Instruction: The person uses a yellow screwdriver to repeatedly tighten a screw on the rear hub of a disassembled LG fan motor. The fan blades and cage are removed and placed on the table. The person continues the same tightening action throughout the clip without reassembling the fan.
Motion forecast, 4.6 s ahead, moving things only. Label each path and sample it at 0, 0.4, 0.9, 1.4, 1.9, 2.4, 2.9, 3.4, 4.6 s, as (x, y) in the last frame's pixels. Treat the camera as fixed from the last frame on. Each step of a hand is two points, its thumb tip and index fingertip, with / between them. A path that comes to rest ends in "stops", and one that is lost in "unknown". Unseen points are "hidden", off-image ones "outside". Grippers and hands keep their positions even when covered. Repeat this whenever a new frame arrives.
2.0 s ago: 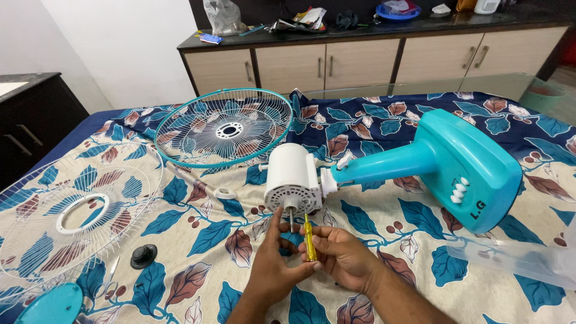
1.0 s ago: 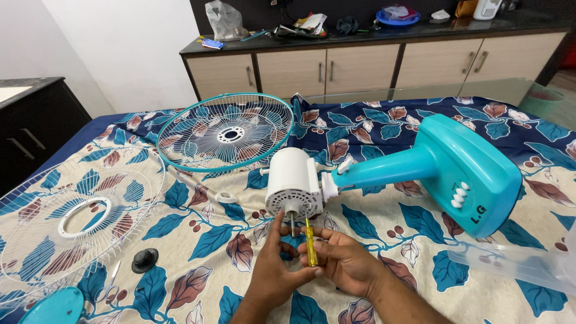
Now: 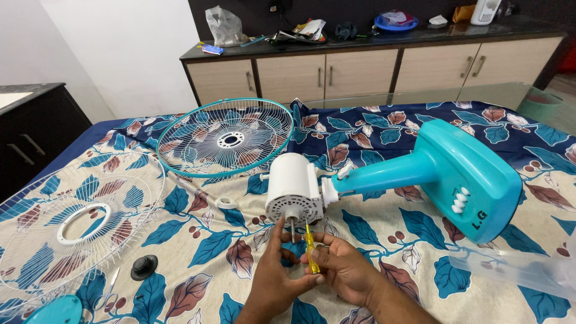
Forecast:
yellow screwdriver: (311, 248) (313, 247) (312, 247) (311, 247) (311, 246) (316, 245) (322, 238) (319, 237) (331, 210)
left hand: (321, 281)/(283, 217) (318, 280)/(282, 217) (317, 279)/(281, 217) (318, 280)/(282, 217) (319, 280)/(281, 214) (304, 255)/(281, 221) (295, 244)/(297, 244) (294, 245)/(298, 244) (291, 241)/(297, 243)
right hand: (314, 246)/(307, 237) (313, 244)/(307, 238) (313, 248)/(308, 239) (313, 246)/(305, 236) (314, 245)/(306, 238) (316, 252)/(309, 237) (320, 242)/(322, 228) (318, 241)/(315, 228) (321, 216)/(323, 208)

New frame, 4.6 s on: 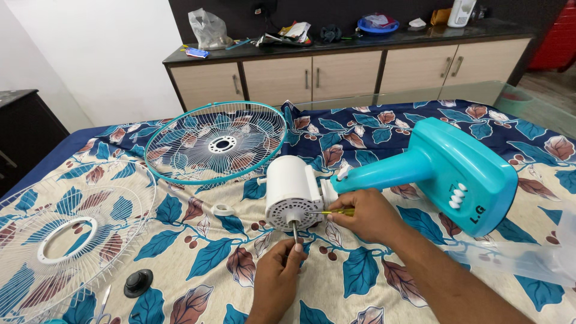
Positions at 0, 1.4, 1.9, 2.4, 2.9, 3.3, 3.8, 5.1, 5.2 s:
yellow screwdriver: (338, 212) (337, 203) (331, 243) (321, 254) (317, 256) stops
left hand: (299, 245)/(304, 247) (300, 245)/(303, 244) (305, 250)/(302, 248) (333, 285)/(302, 231) (331, 286)/(309, 233) (331, 287)/(309, 233) (334, 289)/(310, 234) (331, 291)/(304, 228) (333, 288)/(305, 228)
right hand: (329, 219)/(330, 210) (330, 212)/(331, 205) (321, 236)/(321, 246) (316, 238)/(308, 243) (312, 239)/(303, 243) (312, 239)/(303, 242) (324, 249)/(308, 248) (308, 255)/(302, 248) (318, 253)/(304, 249)

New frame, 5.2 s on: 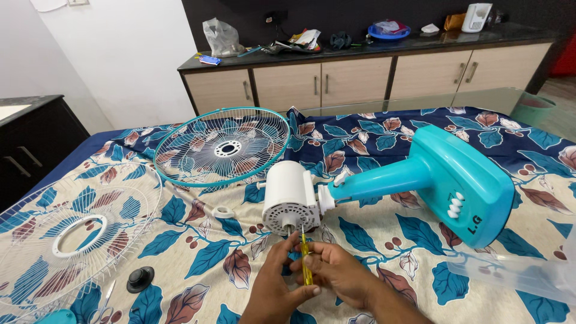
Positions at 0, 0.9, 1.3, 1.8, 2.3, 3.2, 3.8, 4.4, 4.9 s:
yellow screwdriver: (306, 258) (308, 259) (307, 257) (311, 257) (309, 258) (307, 259) (309, 261) (329, 245) (323, 227)
left hand: (321, 291)/(296, 231) (315, 293)/(291, 230) (314, 291)/(292, 229) (316, 293)/(291, 231) (317, 294)/(292, 232) (318, 293)/(292, 229) (321, 294)/(279, 231) (298, 268)/(279, 245) (297, 253)/(290, 246)
right hand: (308, 256)/(296, 252) (315, 257)/(306, 248) (315, 256)/(306, 246) (314, 253)/(308, 239) (305, 255)/(307, 238) (313, 262)/(305, 245) (312, 267)/(298, 250) (323, 250)/(319, 236) (324, 234)/(318, 221)

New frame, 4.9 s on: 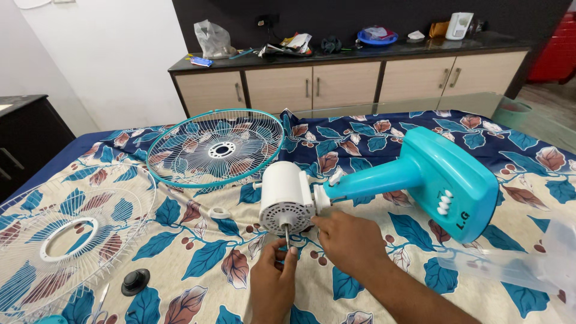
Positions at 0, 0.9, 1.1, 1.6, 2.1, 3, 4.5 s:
yellow screwdriver: (320, 224) (311, 213) (321, 208) (321, 217) (309, 241) (299, 263) (261, 254)
left hand: (294, 250)/(287, 244) (292, 243)/(289, 242) (292, 244)/(289, 241) (292, 242)/(289, 243) (288, 243)/(287, 258) (304, 279)/(286, 258) (261, 265)/(255, 256)
right hand: (321, 230)/(315, 218) (313, 220)/(313, 215) (316, 215)/(313, 208) (316, 221)/(315, 215) (310, 245)/(310, 248) (318, 241)/(311, 257) (264, 246)/(252, 244)

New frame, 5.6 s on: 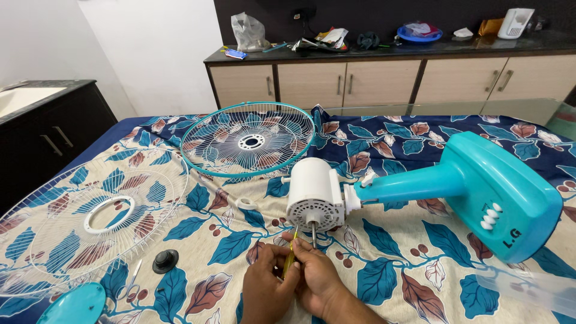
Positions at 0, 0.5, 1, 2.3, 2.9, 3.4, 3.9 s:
left hand: (296, 264)/(287, 254) (302, 272)/(292, 255) (308, 280)/(298, 253) (304, 275)/(284, 242) (301, 273)/(285, 244) (305, 274)/(294, 249) (312, 277)/(299, 263)
right hand: (297, 241)/(282, 237) (302, 239)/(285, 235) (307, 238)/(291, 240) (296, 247)/(297, 254) (302, 250)/(291, 251) (300, 247)/(294, 252) (321, 230)/(314, 249)

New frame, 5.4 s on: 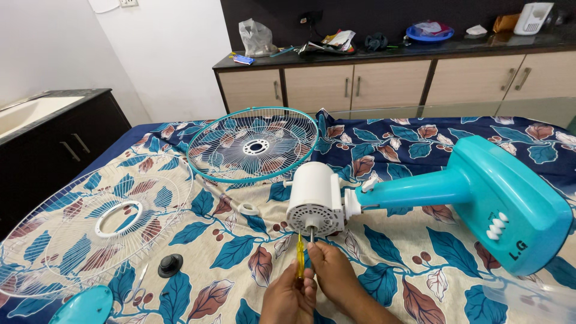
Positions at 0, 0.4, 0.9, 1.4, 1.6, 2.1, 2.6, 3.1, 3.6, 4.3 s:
yellow screwdriver: (300, 253) (288, 246) (291, 248) (292, 247) (296, 252) (294, 254) (293, 257) (297, 258) (292, 261) (293, 262)
left hand: (292, 262)/(305, 265) (292, 248)/(282, 244) (285, 248)/(297, 258) (297, 251)/(293, 265) (297, 243)/(305, 260) (286, 251)/(301, 257) (285, 249)/(299, 257) (282, 253)/(293, 250) (291, 286)/(287, 263) (294, 291)/(284, 266)
right hand: (310, 245)/(309, 264) (308, 245)/(311, 266) (308, 246)/(313, 266) (308, 243)/(312, 264) (308, 244)/(306, 261) (311, 243)/(311, 261) (295, 265)/(289, 280) (294, 266)/(290, 270) (300, 264)/(289, 268) (305, 267)/(290, 269)

